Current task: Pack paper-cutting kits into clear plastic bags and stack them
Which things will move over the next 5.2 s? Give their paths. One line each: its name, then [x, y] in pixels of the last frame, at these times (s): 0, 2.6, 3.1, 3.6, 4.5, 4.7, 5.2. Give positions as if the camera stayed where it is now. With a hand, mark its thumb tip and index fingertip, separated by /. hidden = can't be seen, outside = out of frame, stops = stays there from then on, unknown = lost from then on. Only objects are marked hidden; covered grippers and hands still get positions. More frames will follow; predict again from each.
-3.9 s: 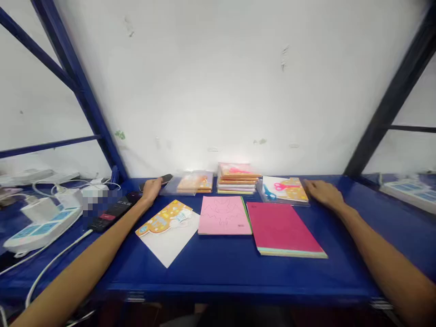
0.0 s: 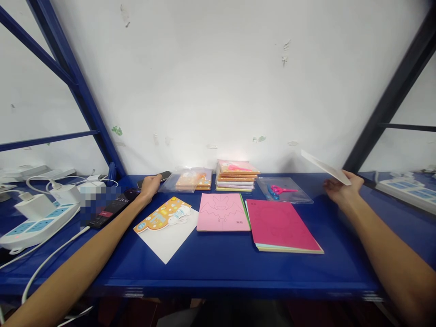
orange rabbit cover card: [326, 168] [314, 165] [309, 168] [302, 173] [273, 181] [278, 180] [280, 179]
magenta-topped paper stack: [281, 226] [267, 195] [222, 144] [242, 158] [244, 163] [246, 166] [251, 169]
left hand: [163, 174]/[161, 173] [277, 181]/[271, 179] [216, 153]/[213, 147] [234, 164]/[230, 159] [248, 170]/[237, 169] [255, 173]/[242, 170] [270, 184]/[254, 172]

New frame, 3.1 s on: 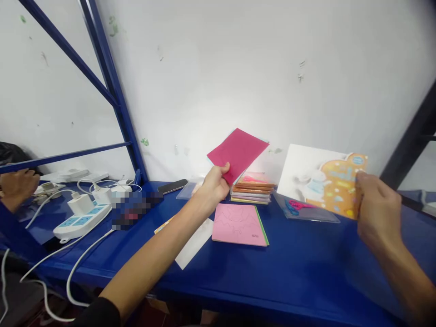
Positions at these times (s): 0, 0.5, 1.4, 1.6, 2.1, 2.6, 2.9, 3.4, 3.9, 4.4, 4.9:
orange rabbit cover card: [334, 182] [325, 187] [294, 194] [300, 193] [303, 192] [336, 221] [348, 235] [334, 236] [346, 247] [337, 244] [346, 249]
magenta-topped paper stack: [238, 154] [258, 169] [260, 174] [262, 177] [267, 181] [298, 216] [302, 226] [294, 221] [302, 234] [300, 230] [311, 239]
left hand: [234, 164]/[230, 158] [251, 175]/[246, 170] [265, 182]/[254, 180] [272, 186]/[259, 182] [289, 197]/[272, 184] [302, 218]/[297, 204] [309, 228]/[307, 212] [310, 226]/[295, 201] [317, 239]/[305, 217] [311, 241]/[305, 221] [315, 249]/[311, 227]

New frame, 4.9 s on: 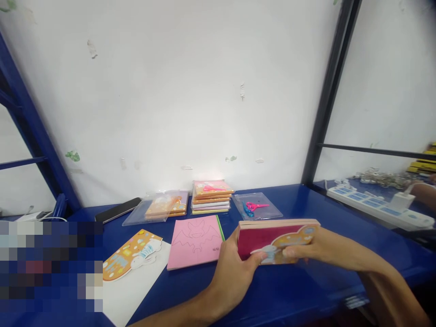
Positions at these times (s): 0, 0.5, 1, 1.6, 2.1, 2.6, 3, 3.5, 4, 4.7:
orange rabbit cover card: [285, 246] [284, 247] [282, 246] [281, 247] [268, 237] [269, 245] [268, 245] [279, 247] [276, 239] [177, 187]
magenta-topped paper stack: [266, 238] [264, 238] [261, 236] [260, 236] [266, 220] [283, 228] [275, 224] [258, 232] [249, 224] [156, 186]
left hand: [264, 252]/[259, 231] [263, 252]/[261, 232] [261, 249]/[257, 225] [261, 249]/[255, 227] [253, 227]/[247, 216] [254, 227]/[253, 213] [250, 229]/[245, 210] [261, 240]/[251, 217] [259, 230]/[247, 212] [169, 191]/[160, 187]
right hand: [282, 243]/[278, 241] [282, 257]/[275, 254] [284, 238]/[276, 225] [282, 233]/[276, 223] [284, 233]/[289, 231] [287, 257]/[268, 231] [288, 250]/[278, 239] [281, 231]/[283, 227] [289, 192]/[281, 203] [246, 211]/[259, 217]

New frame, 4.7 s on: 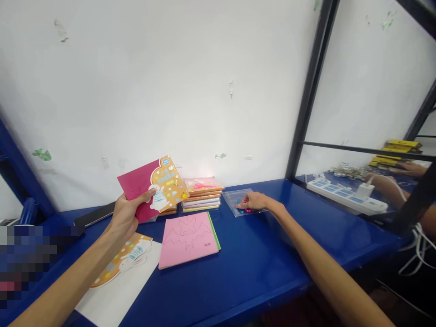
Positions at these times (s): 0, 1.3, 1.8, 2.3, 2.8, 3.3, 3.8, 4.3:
orange rabbit cover card: [167, 186] [175, 194] [176, 195] [177, 195] [189, 205] [187, 207] [186, 206] [190, 213]
magenta-topped paper stack: [144, 186] [152, 195] [153, 194] [155, 195] [167, 198] [164, 199] [164, 200] [170, 204]
clear plastic bag: [240, 202] [240, 202] [240, 202] [238, 208] hidden [186, 223] hidden hidden
pink scissors: [247, 201] [238, 203] [251, 206] [270, 209] stops
blue scissors: [240, 210] [232, 213] [261, 188] hidden hidden hidden hidden hidden
left hand: [158, 190]/[149, 187] [166, 200]/[160, 192] [167, 201]/[161, 192] [169, 202]/[162, 194] [177, 206]/[172, 199] [178, 207]/[170, 198] [174, 205]/[171, 199] [180, 210]/[177, 200]
right hand: [236, 206]/[248, 211] [235, 204]/[247, 207] [255, 194]/[263, 199] [249, 194]/[258, 199] [269, 184]/[274, 193] [251, 199]/[257, 208] [245, 192]/[250, 202] [240, 194]/[233, 186]

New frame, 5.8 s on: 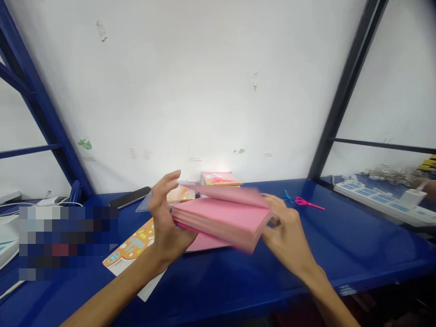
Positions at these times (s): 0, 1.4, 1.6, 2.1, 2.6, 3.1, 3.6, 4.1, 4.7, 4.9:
orange rabbit cover card: [225, 193] [270, 232] [269, 231] [269, 232] [270, 232] [272, 234] [269, 237] [285, 276] stops
magenta-topped paper stack: [221, 223] [284, 220] [285, 218] [281, 217] [283, 220] [276, 216] [283, 221] [291, 251] stops
clear plastic bag: [221, 207] [277, 220] [276, 218] [275, 220] [275, 221] [273, 222] [273, 226] [291, 268] stops
pink scissors: [307, 203] hidden hidden [330, 191] [292, 196] [271, 218] [275, 240] [292, 276] stops
left hand: [209, 213]/[179, 187] [263, 198]/[257, 197] [263, 194]/[257, 196] [266, 199]/[259, 194] [265, 206]/[260, 194] [265, 202]/[261, 195] [262, 203]/[260, 197] [255, 223]/[257, 231] [264, 231]/[267, 229] [263, 231]/[273, 230]

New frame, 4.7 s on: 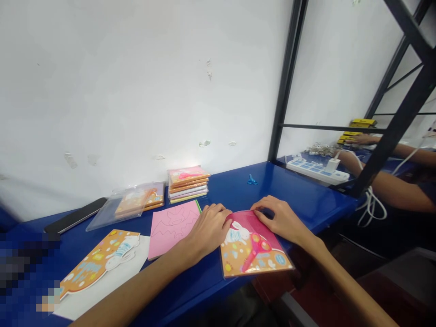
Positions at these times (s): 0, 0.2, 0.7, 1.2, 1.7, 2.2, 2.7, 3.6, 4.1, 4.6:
orange rabbit cover card: [249, 252] [248, 251] [249, 252] [249, 253] [248, 252] [248, 253] [249, 254] [246, 252] [250, 257] [215, 199]
magenta-topped paper stack: [253, 228] [252, 227] [253, 227] [253, 227] [254, 228] [254, 228] [255, 229] [253, 228] [254, 229] [217, 176]
clear plastic bag: [254, 243] [254, 243] [255, 242] [254, 242] [254, 242] [253, 243] [255, 243] [253, 243] [254, 248] [217, 191]
pink scissors: [255, 250] [255, 249] [255, 250] [254, 249] [254, 249] [254, 250] [254, 250] [253, 250] [261, 255] [226, 196]
left hand: [231, 217]/[234, 215] [229, 218]/[238, 214] [238, 224]/[239, 217] [237, 224]/[239, 218] [229, 225]/[242, 218] [241, 227]/[243, 223] [240, 226]/[242, 223] [230, 213]/[232, 212] [233, 212]/[232, 214] [199, 168]/[199, 170]
right hand: [257, 210]/[252, 212] [258, 208]/[253, 209] [259, 211]/[252, 213] [261, 213]/[254, 213] [270, 215]/[258, 218] [267, 213]/[255, 218] [265, 216]/[249, 220] [258, 212]/[256, 215] [255, 210]/[253, 208] [238, 198]/[237, 201]

